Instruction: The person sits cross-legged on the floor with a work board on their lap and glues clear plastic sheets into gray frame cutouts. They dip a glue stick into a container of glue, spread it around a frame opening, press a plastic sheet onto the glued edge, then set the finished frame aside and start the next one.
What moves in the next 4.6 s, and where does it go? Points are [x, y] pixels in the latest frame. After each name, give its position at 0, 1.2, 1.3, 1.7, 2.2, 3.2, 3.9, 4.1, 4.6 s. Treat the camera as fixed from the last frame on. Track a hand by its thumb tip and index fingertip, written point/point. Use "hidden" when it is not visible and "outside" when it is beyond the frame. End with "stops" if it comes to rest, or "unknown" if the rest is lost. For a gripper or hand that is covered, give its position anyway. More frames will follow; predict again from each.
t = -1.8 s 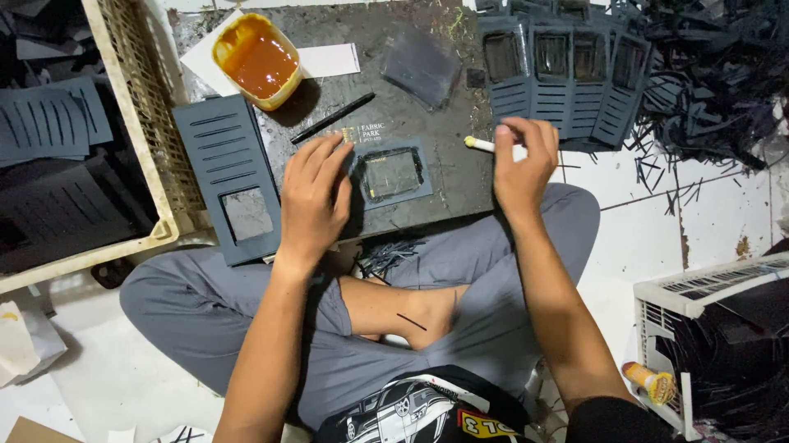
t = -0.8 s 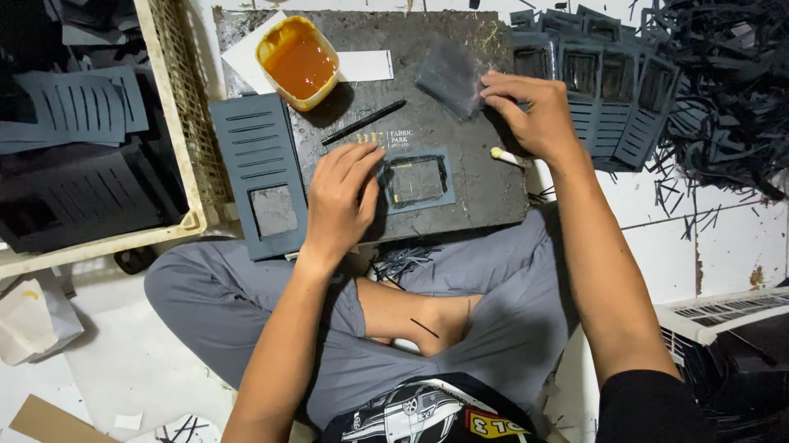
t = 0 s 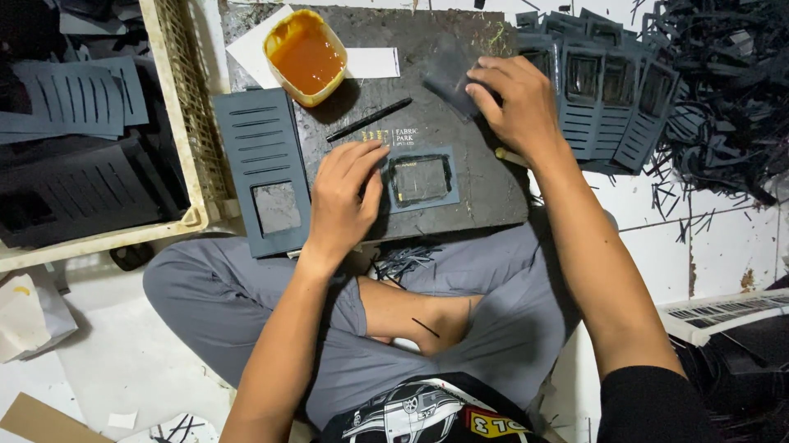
clear plastic sheet: [456, 76] [406, 202] [405, 203] [402, 203] [401, 199] [410, 200] [401, 191] [396, 190] [363, 191]
clear plastic sheet: hidden [412, 201] [410, 202] [407, 202] [405, 199] [416, 201] [412, 197] [448, 198] [456, 78]
left hand: [377, 175]/[385, 149] [412, 211]/[408, 154] [411, 210]/[407, 155] [408, 209]/[407, 153] [403, 203]/[403, 152] [408, 218]/[409, 156] [403, 198]/[394, 190] [377, 180]/[380, 182] [348, 178]/[343, 164]
right hand: [473, 86]/[474, 73] [413, 228]/[415, 216] [415, 228]/[416, 218] [413, 226]/[412, 221] [401, 240]/[403, 229] [437, 219]/[428, 223] [412, 215]/[413, 213] [473, 179]/[466, 182] [485, 78]/[487, 65]

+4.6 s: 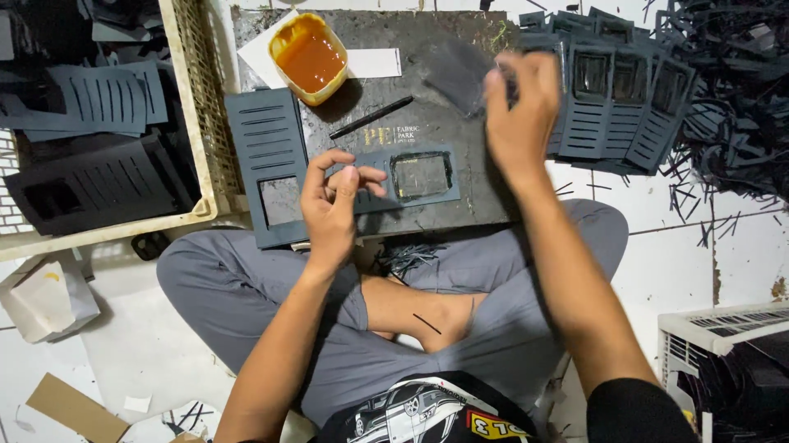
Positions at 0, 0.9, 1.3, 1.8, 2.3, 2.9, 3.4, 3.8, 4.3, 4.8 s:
clear plastic sheet: [369, 187] [424, 175] [423, 176] stops
left hand: [355, 175]/[351, 160] [401, 200]/[393, 214] [397, 195]/[387, 215] [395, 195]/[385, 216] [396, 197]/[383, 218] [395, 196]/[384, 216] [397, 198]/[384, 217] [374, 170]/[372, 171] [387, 158]/[375, 150] [388, 158]/[374, 150]
right hand: [495, 76]/[498, 63] [462, 177]/[460, 179] [458, 174]/[461, 183] [456, 176]/[462, 186] [458, 172]/[466, 185] [457, 180]/[464, 186] [456, 177]/[466, 182] [462, 173]/[456, 165] [406, 185]/[390, 170] [421, 203]/[398, 184]

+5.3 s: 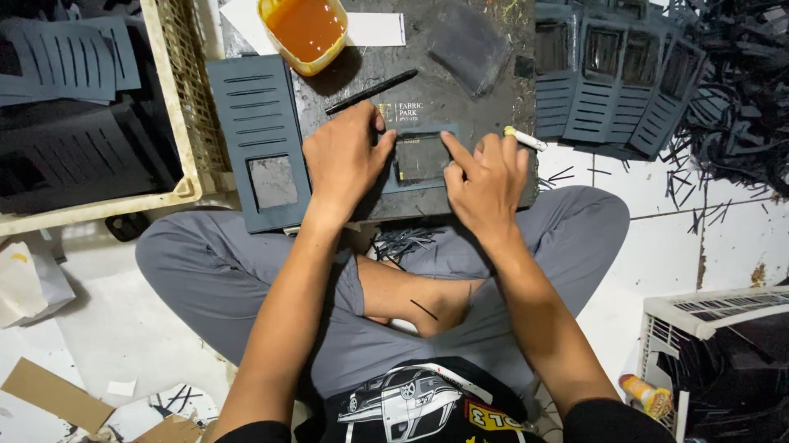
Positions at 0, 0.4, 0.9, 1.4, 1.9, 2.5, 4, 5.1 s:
gray slotted frame cutout: [386, 161] [386, 161] [386, 161] [386, 161] [386, 161] [386, 161] [701, 167] [651, 83]
clear plastic sheet: [422, 158] [422, 158] [422, 158] [422, 158] [422, 158] [422, 158] [749, 135] [663, 54]
left hand: [392, 137]/[374, 132] [401, 127]/[382, 121] [445, 123]/[426, 108] [439, 113]/[428, 103] [399, 177]/[384, 143] [400, 175]/[388, 134] [459, 234]/[457, 222] [309, 182]/[256, 160]
right hand: [458, 161]/[442, 139] [475, 164]/[462, 142] [463, 180]/[450, 153] [464, 196]/[453, 172] [444, 196]/[421, 176] [475, 188]/[459, 169] [730, 189]/[731, 186] [553, 181]/[546, 173]

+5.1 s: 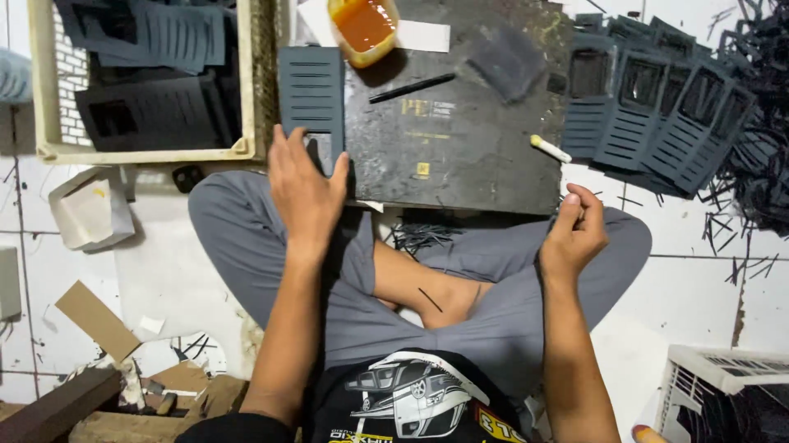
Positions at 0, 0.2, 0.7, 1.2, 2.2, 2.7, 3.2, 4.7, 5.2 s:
white glue stick with yellow tip: [551, 149] [551, 149] [551, 149] [551, 149] [551, 149] [548, 151] [585, 133] [418, 58] [549, 120]
gray slotted frame cutout: [311, 111] [312, 113] [316, 115] [314, 114] [403, 154] [415, 148] stops
left hand: [344, 161]/[302, 130] [329, 158]/[297, 131] [295, 151]/[287, 128] [292, 145]/[276, 129] [424, 217]/[428, 209] [425, 165]/[432, 120] [427, 168]/[426, 112] [416, 161]/[418, 117] [422, 163]/[425, 114]
right hand: [573, 195]/[568, 187] [573, 190]/[567, 183] [565, 192]/[565, 185] [537, 201]/[536, 194] [465, 175]/[466, 167] [528, 155]/[542, 135] [595, 128]/[581, 126] [406, 37]/[405, 40] [550, 103]/[534, 122]

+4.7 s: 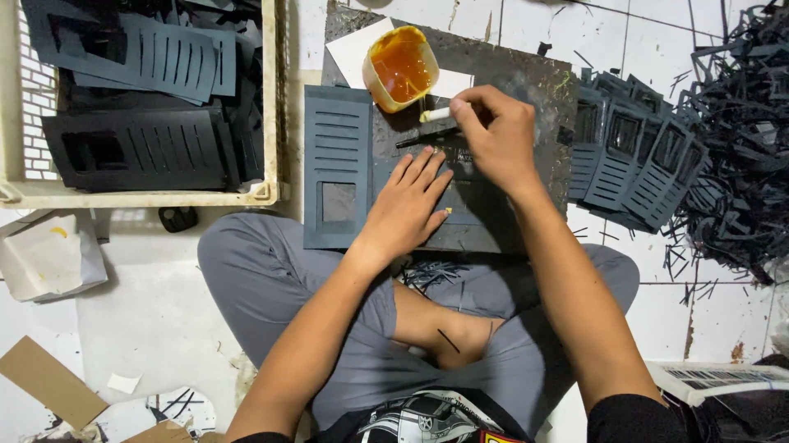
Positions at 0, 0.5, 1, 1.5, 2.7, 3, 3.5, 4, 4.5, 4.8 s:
white glue stick with yellow tip: [441, 113] [558, 177] [522, 188] [517, 193] [501, 228] [482, 227] [459, 219] [517, 202] [508, 203] [514, 225]
left hand: [445, 212]/[449, 171] [450, 213]/[455, 168] [467, 220]/[472, 172] [467, 218]/[472, 170] [432, 222]/[435, 165] [431, 223]/[434, 165] [431, 225]/[434, 166] [434, 218]/[445, 167] stops
right hand: [456, 104]/[454, 107] [575, 170]/[561, 185] [527, 196]/[528, 187] [520, 197]/[521, 193] [501, 230]/[494, 227] [482, 228]/[473, 227] [471, 224]/[465, 220] [525, 208]/[524, 202] [515, 201]/[513, 202] [527, 222]/[522, 220]

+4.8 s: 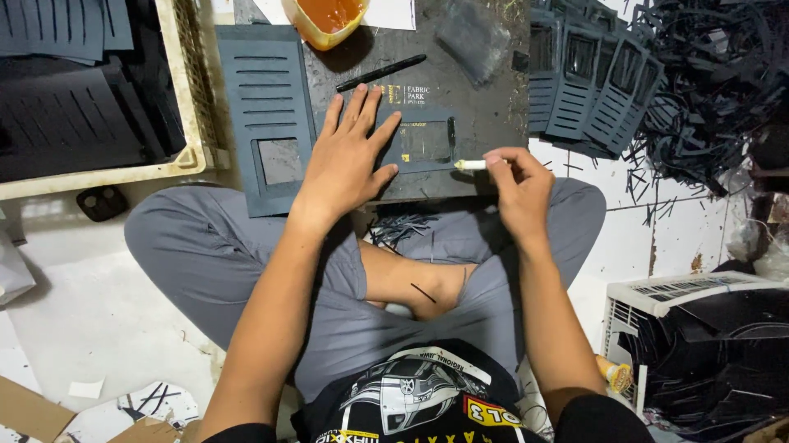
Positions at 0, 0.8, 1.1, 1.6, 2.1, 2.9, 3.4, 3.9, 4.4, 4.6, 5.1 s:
white glue stick with yellow tip: [476, 165] [447, 167] [414, 175] [432, 168] [499, 159] outside [368, 28] [462, 69] [481, 109] [443, 113] [422, 118]
left hand: [393, 166]/[396, 115] [388, 165]/[390, 108] [388, 164]/[391, 108] [389, 165]/[392, 108] [389, 165]/[391, 107] [382, 162]/[380, 112] [385, 163]/[383, 108] stops
right hand: [490, 161]/[484, 159] [455, 175]/[455, 168] [416, 184]/[415, 173] [439, 178]/[436, 169] [507, 166]/[511, 153] outside [382, 30]/[378, 19] [499, 54]/[475, 74] [508, 101]/[491, 110] [465, 109]/[457, 109] [427, 115]/[425, 112]

